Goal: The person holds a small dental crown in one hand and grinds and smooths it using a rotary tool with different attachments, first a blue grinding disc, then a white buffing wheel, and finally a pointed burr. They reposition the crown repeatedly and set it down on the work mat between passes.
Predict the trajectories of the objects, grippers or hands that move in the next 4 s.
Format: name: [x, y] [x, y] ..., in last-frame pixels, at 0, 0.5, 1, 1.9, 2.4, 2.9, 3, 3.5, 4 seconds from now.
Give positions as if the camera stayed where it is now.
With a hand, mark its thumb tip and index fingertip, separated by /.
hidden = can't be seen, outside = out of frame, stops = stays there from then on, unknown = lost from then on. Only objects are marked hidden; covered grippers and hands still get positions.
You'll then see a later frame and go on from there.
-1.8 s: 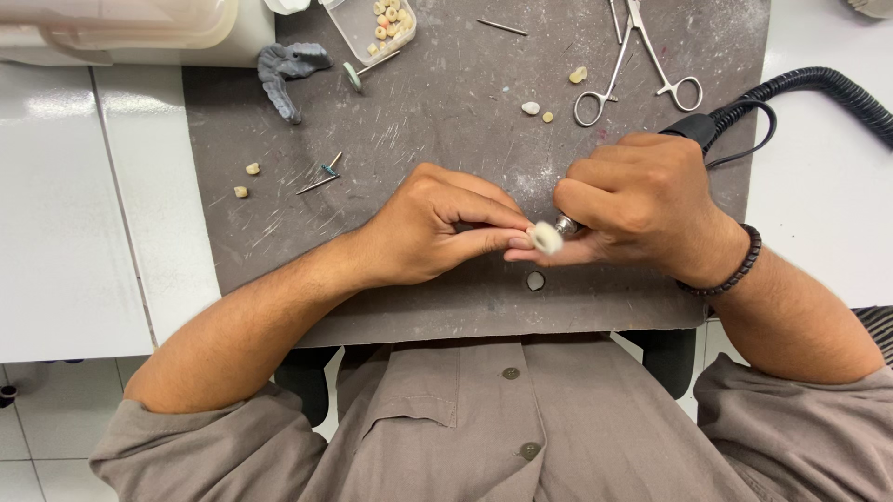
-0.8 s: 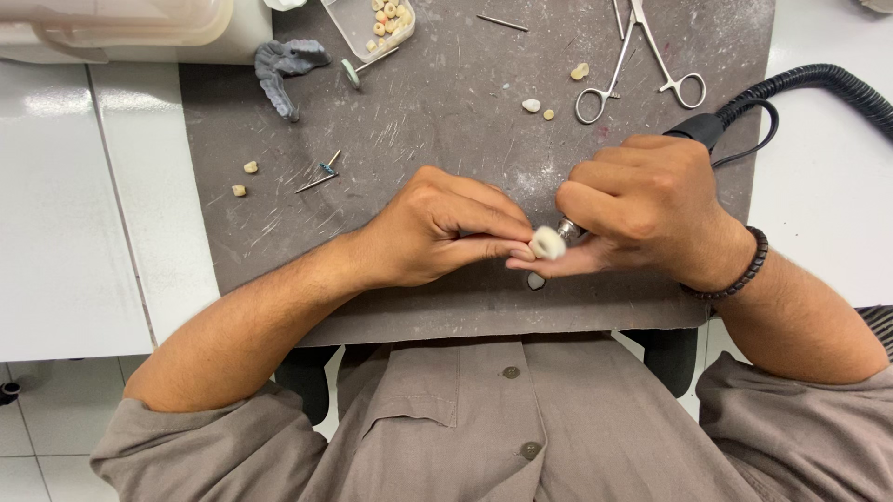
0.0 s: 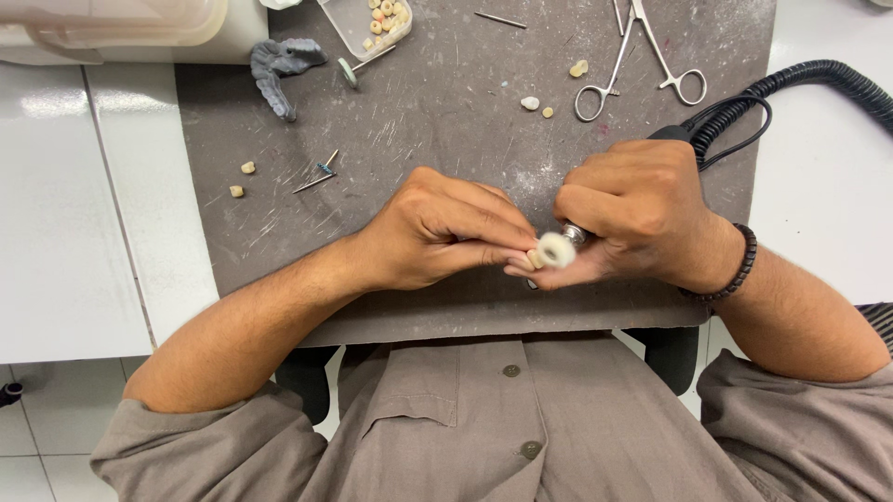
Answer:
black rotary handpiece: [629, 181] [650, 172] [646, 176] [649, 175] [652, 173] [654, 174] [648, 178] stops
white buffing wheel: [555, 250] [551, 237] [544, 247] [546, 245] [550, 244] [553, 243] [551, 254] [560, 259] [573, 265]
ivory dental crown: [536, 258] [536, 250] hidden hidden [533, 239] [536, 241] [534, 239] [538, 263] [538, 239]
left hand: [518, 258]/[536, 244] [520, 256]/[528, 247] [519, 259]/[528, 250] [521, 254]/[530, 241] [521, 249]/[530, 238] [518, 248]/[531, 236] [520, 246]/[531, 236] [521, 273]/[533, 253] [522, 244]/[532, 224]
right hand: [514, 264]/[602, 225] [523, 266]/[621, 217] [523, 269]/[609, 222] [518, 255]/[617, 216] [520, 255]/[614, 220] [524, 257]/[621, 222] [524, 252]/[619, 222] [522, 271]/[612, 225] [531, 251]/[600, 225]

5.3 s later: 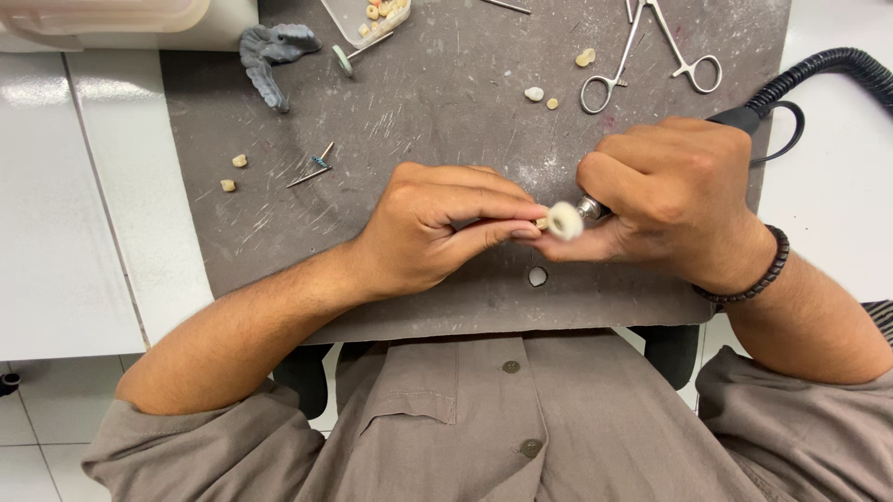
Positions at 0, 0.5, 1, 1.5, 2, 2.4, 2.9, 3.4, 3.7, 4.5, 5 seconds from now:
black rotary handpiece: [667, 163] [670, 164] [676, 162] [667, 170] [660, 179] [645, 183] [636, 195] [638, 193] [659, 174] stops
white buffing wheel: [564, 220] [564, 220] [567, 211] [557, 223] [627, 266] [602, 278] [609, 280] [605, 285] [563, 254] [571, 254] [565, 260]
ivory dental crown: [541, 223] [540, 224] [541, 220] [538, 219] [529, 193] [534, 202] [536, 203] [533, 223] [541, 255] [547, 262] [541, 255]
left hand: [526, 232]/[538, 213] [523, 231]/[537, 210] [520, 226]/[538, 208] [522, 225]/[539, 206] [513, 199]/[531, 192] [522, 214]/[530, 191] [525, 222]/[530, 188] [522, 228]/[525, 210] [527, 259]/[534, 242] [531, 268]/[538, 250] [527, 259]/[541, 241]
right hand: [524, 239]/[628, 204] [528, 235]/[629, 203] [531, 223]/[637, 198] [528, 228]/[626, 206] [555, 198]/[567, 175] [545, 198]/[534, 183] [552, 204]/[548, 188] [542, 233]/[565, 207] [516, 271]/[629, 222] [526, 260]/[628, 216] [527, 263]/[617, 222]

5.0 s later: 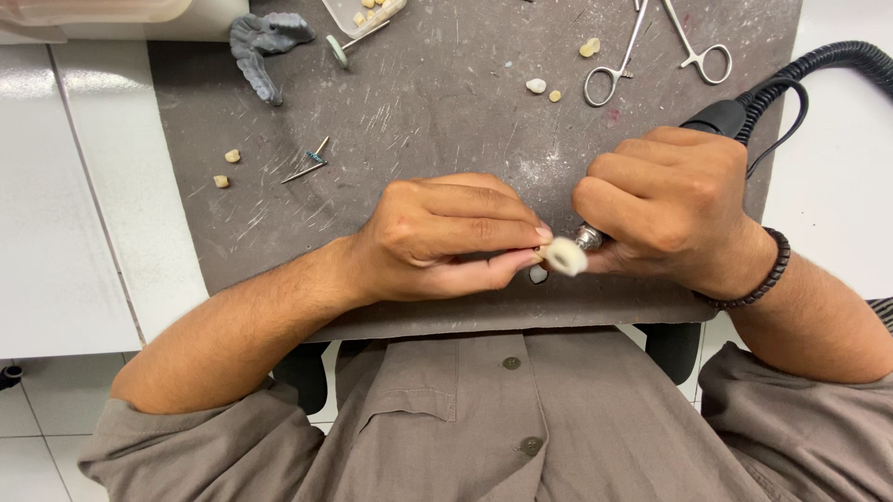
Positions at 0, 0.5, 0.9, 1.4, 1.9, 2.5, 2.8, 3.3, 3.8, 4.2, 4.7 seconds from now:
black rotary handpiece: [660, 172] [659, 175] [673, 172] [669, 173] [654, 194] [653, 196] [657, 192] [650, 197] [641, 209] [644, 205] [653, 173]
white buffing wheel: [567, 257] [566, 258] [562, 262] [562, 258] [606, 306] [616, 309] [615, 313] [607, 312] [629, 312] [637, 307] [573, 241]
ivory dental crown: [543, 252] [542, 249] [541, 251] [541, 251] [533, 229] [536, 226] [537, 225] [534, 219] [540, 239] [542, 233] [549, 244]
left hand: [528, 256]/[542, 238] [528, 255]/[539, 236] [530, 253]/[539, 237] [528, 256]/[540, 236] [522, 237]/[523, 217] [522, 240]/[533, 215] [526, 237]/[534, 212] [530, 233]/[534, 205] [531, 241]/[541, 235] [530, 240]/[538, 223] [534, 254]/[544, 235]
right hand: [528, 260]/[620, 218] [520, 255]/[627, 217] [527, 241]/[633, 215] [525, 243]/[632, 215] [541, 238]/[552, 210] [551, 239]/[540, 208] [551, 232]/[543, 210] [546, 223]/[539, 204] [542, 251]/[542, 219] [536, 250]/[550, 215] [519, 255]/[618, 214]

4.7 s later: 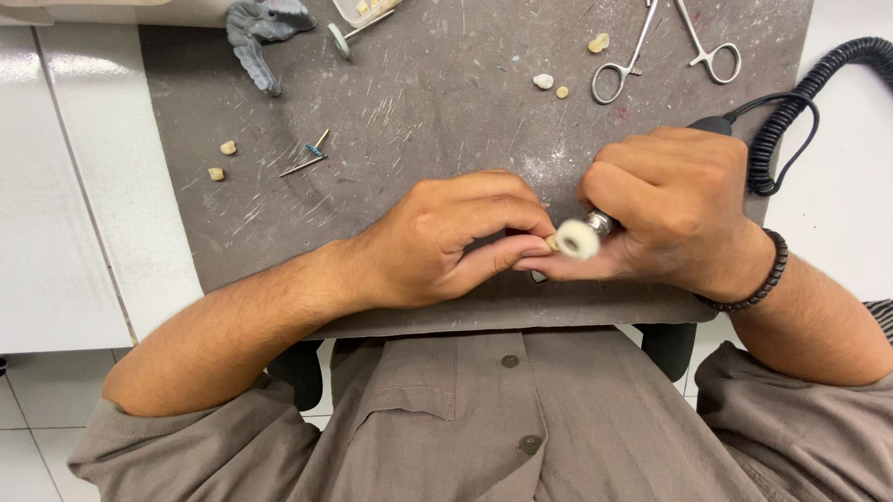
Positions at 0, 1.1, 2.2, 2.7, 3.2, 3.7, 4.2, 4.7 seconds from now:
black rotary handpiece: [659, 173] [653, 173] [654, 187] [653, 191] [653, 195] [665, 171] [667, 169] [677, 167]
white buffing wheel: [576, 240] [568, 231] [622, 282] [618, 300] [621, 311] [588, 261] [557, 260] [568, 252]
ivory dental crown: [553, 243] [547, 240] [549, 210] [543, 210] [540, 220] [543, 232] [542, 249] [543, 251]
left hand: [537, 253]/[547, 233] [533, 243]/[546, 249] [530, 222]/[534, 198] [531, 225]/[542, 191] [528, 230]/[538, 210] [531, 243]/[540, 217] [533, 264]/[545, 237] [531, 258]/[543, 235]
right hand: [521, 254]/[622, 213] [523, 259]/[622, 213] [554, 204]/[558, 184] [554, 213]/[554, 200] [555, 231]/[550, 209] [533, 258]/[604, 205] [524, 262]/[625, 220] [526, 260]/[641, 215]

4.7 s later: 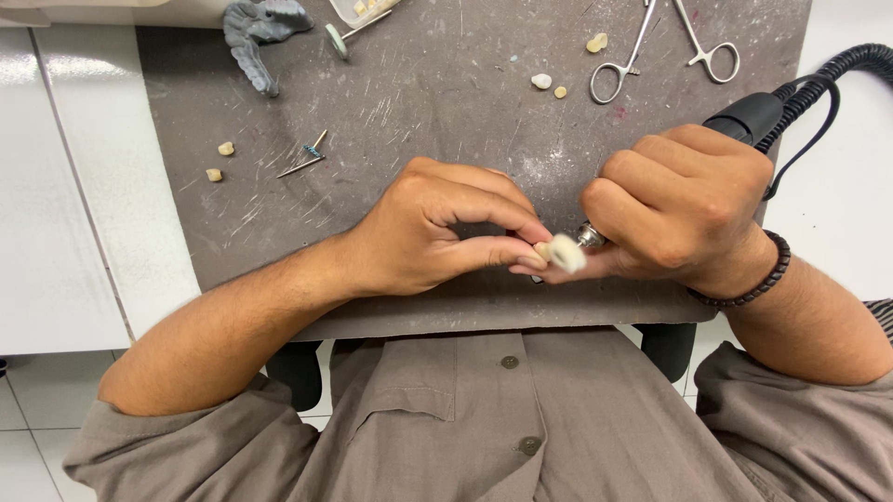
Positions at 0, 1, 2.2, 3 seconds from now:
black rotary handpiece: [675, 167] [674, 169] [655, 42] outside
white buffing wheel: [567, 252] [574, 251] outside hidden
ivory dental crown: [541, 251] [541, 251] [379, 173] [379, 173]
left hand: [530, 258]/[542, 235] [527, 261]/[543, 235] outside outside
right hand: [525, 261]/[640, 215] [526, 252]/[641, 214] [604, 47]/outside outside

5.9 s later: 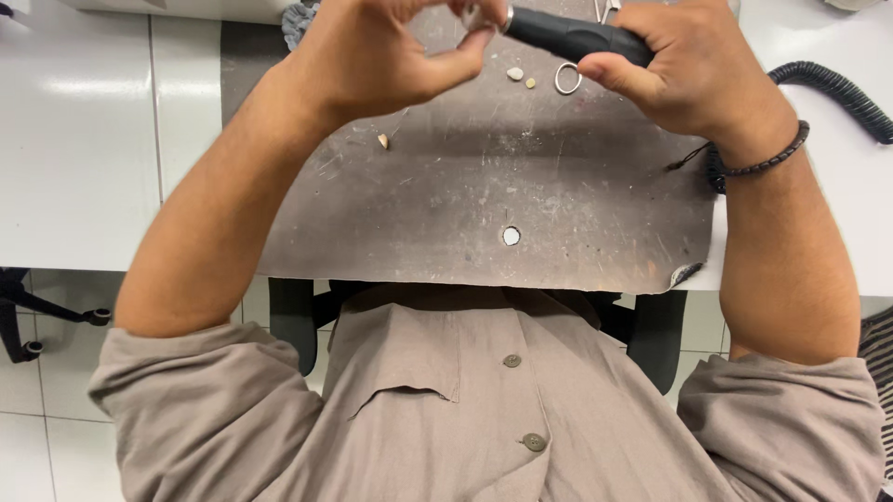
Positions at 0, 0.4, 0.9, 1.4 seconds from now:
black rotary handpiece: [593, 42] [551, 122] [581, 100] [607, 77]
white buffing wheel: [474, 17] [427, 139] [437, 120] [445, 82]
left hand: [468, 52]/[474, 46] [431, 146]/[430, 141] [444, 120]/[434, 122] [458, 99]/[444, 93]
right hand: [583, 73]/[629, 69] [552, 154]/[584, 126] [579, 136]/[617, 101] [601, 116]/[667, 78]

